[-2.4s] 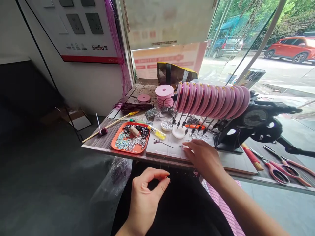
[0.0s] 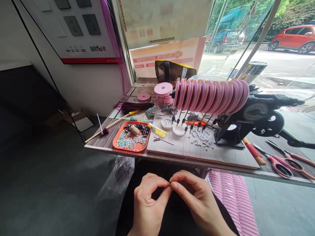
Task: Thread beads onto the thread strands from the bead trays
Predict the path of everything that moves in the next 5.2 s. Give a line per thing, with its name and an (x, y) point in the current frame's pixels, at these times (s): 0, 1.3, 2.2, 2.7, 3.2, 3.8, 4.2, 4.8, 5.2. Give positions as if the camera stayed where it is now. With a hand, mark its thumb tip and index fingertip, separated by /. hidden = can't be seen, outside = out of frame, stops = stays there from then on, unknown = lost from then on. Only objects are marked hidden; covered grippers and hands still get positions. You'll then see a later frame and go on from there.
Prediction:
thin pink thread strand: (170, 182) (164, 179) (164, 184) (162, 183) (160, 186) (153, 183) (153, 175) (154, 171) (153, 172)
left hand: (172, 186)/(172, 190) (160, 175)/(166, 193) (165, 180)/(165, 191) (157, 187)/(160, 186) (156, 187)/(159, 192) (148, 182)/(152, 188) (146, 172)/(149, 175) (138, 146)/(141, 150) (136, 145)/(139, 148)
right hand: (172, 183)/(170, 187) (173, 178)/(169, 183) (168, 183)/(165, 188) (170, 182)/(166, 187) (164, 186)/(162, 186) (157, 179)/(156, 186) (158, 173)/(156, 181) (160, 169)/(156, 174) (160, 170)/(156, 174)

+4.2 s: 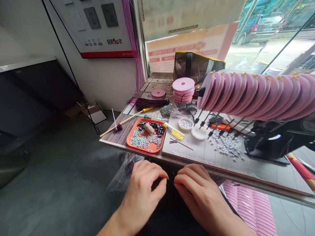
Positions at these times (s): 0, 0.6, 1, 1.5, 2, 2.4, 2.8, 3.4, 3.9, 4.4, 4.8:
thin pink thread strand: (173, 182) (172, 176) (171, 177) (174, 175) (175, 178) (173, 178) (174, 178) (173, 180) (204, 170) (193, 176) (185, 165)
small silver bead: hidden hidden hidden (166, 169) (167, 176) (172, 179) (169, 176) (173, 182) hidden hidden hidden
left hand: (163, 176)/(167, 180) (153, 145)/(155, 149) (151, 143)/(153, 147) (167, 168)/(163, 170) (170, 177)/(159, 173) (175, 179)/(163, 177) (171, 178)/(159, 174) (173, 183)/(164, 179) (185, 184)/(198, 167) (184, 190)/(197, 187) (174, 178)/(183, 174)
right hand: (179, 180)/(175, 189) (179, 175)/(175, 180) (179, 176)/(175, 181) (183, 178)/(180, 181) (182, 179)/(179, 186) (179, 177)/(177, 184) (182, 178)/(179, 185) (178, 178)/(176, 186) (230, 190)/(227, 194) (192, 160)/(197, 169) (184, 151)/(187, 157)

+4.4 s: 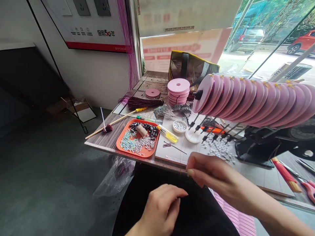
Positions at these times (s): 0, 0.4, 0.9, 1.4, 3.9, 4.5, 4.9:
thin pink thread strand: (188, 185) (179, 171) (173, 158) (173, 159) (185, 165) (190, 164) (194, 160)
left hand: (178, 199)/(192, 196) (167, 187)/(177, 181) (164, 182)/(172, 178) (163, 182)/(169, 178) (164, 181)/(175, 168) (165, 178)/(175, 162) (160, 172)/(175, 159)
right hand: (187, 168)/(193, 178) (178, 157)/(181, 163) stops

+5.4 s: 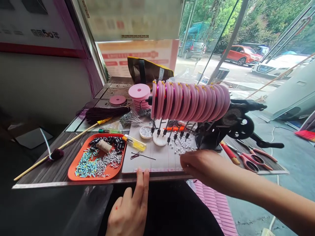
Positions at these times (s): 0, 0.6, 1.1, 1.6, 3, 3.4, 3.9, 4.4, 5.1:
thin pink thread strand: (165, 170) (165, 169) (166, 168) (157, 201) (152, 219) (155, 216) (156, 215) (155, 210) (158, 204)
left hand: (130, 195)/(146, 174) (132, 193)/(145, 172) (134, 192)/(152, 170) (161, 216)/(155, 205) (154, 221)/(149, 207) (154, 216)/(151, 199) (158, 219)/(157, 234) (154, 229)/outside (161, 231)/outside
right hand: (188, 166)/(195, 174) (190, 165)/(194, 171) (190, 164)/(193, 171) (163, 199)/(169, 209) (154, 224)/(154, 231) (156, 221)/(159, 230) (157, 220)/(162, 225) (169, 218)/(165, 215) (157, 227)/(158, 232)

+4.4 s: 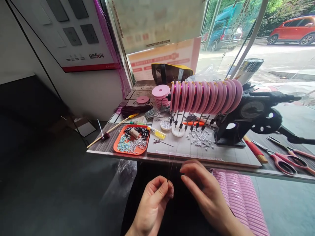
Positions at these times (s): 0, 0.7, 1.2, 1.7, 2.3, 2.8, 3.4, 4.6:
thin pink thread strand: (170, 172) (173, 169) (173, 170) (172, 170) (172, 171) (172, 171) (173, 172) (202, 179)
left hand: (169, 181)/(169, 188) (174, 185)/(175, 193) (172, 186)/(174, 194) (171, 188)/(174, 196) (173, 187)/(174, 200) (172, 189)/(174, 198) (174, 191)/(177, 198) (203, 181)/(202, 183)
right hand: (180, 177)/(177, 175) (171, 179)/(172, 186) (170, 182)/(172, 188) (171, 182)/(170, 189) (169, 184)/(171, 191) (170, 186)/(171, 191) (171, 186)/(173, 193) (213, 195)/(206, 189)

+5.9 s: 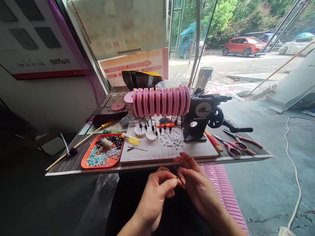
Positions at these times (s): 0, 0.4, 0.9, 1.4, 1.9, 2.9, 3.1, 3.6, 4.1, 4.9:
thin pink thread strand: (177, 174) (175, 175) (174, 171) (164, 164) (163, 167) (168, 168) (174, 172) (174, 173) (170, 164) (170, 158)
left hand: (180, 179)/(181, 184) (176, 179)/(180, 184) (172, 176)/(174, 179) (174, 174)/(176, 182) (167, 171)/(169, 174) (173, 177)/(172, 178) (174, 178)/(173, 176) (174, 176)/(172, 175) (174, 167)/(176, 173) (169, 165)/(173, 169)
right hand: (182, 170)/(179, 155) (174, 169)/(169, 149) (182, 182)/(177, 176) (172, 176)/(168, 180) (162, 163)/(162, 168) (177, 172)/(169, 174) (182, 181)/(177, 185) (179, 190)/(173, 190) (171, 164)/(172, 168) (171, 148)/(176, 153)

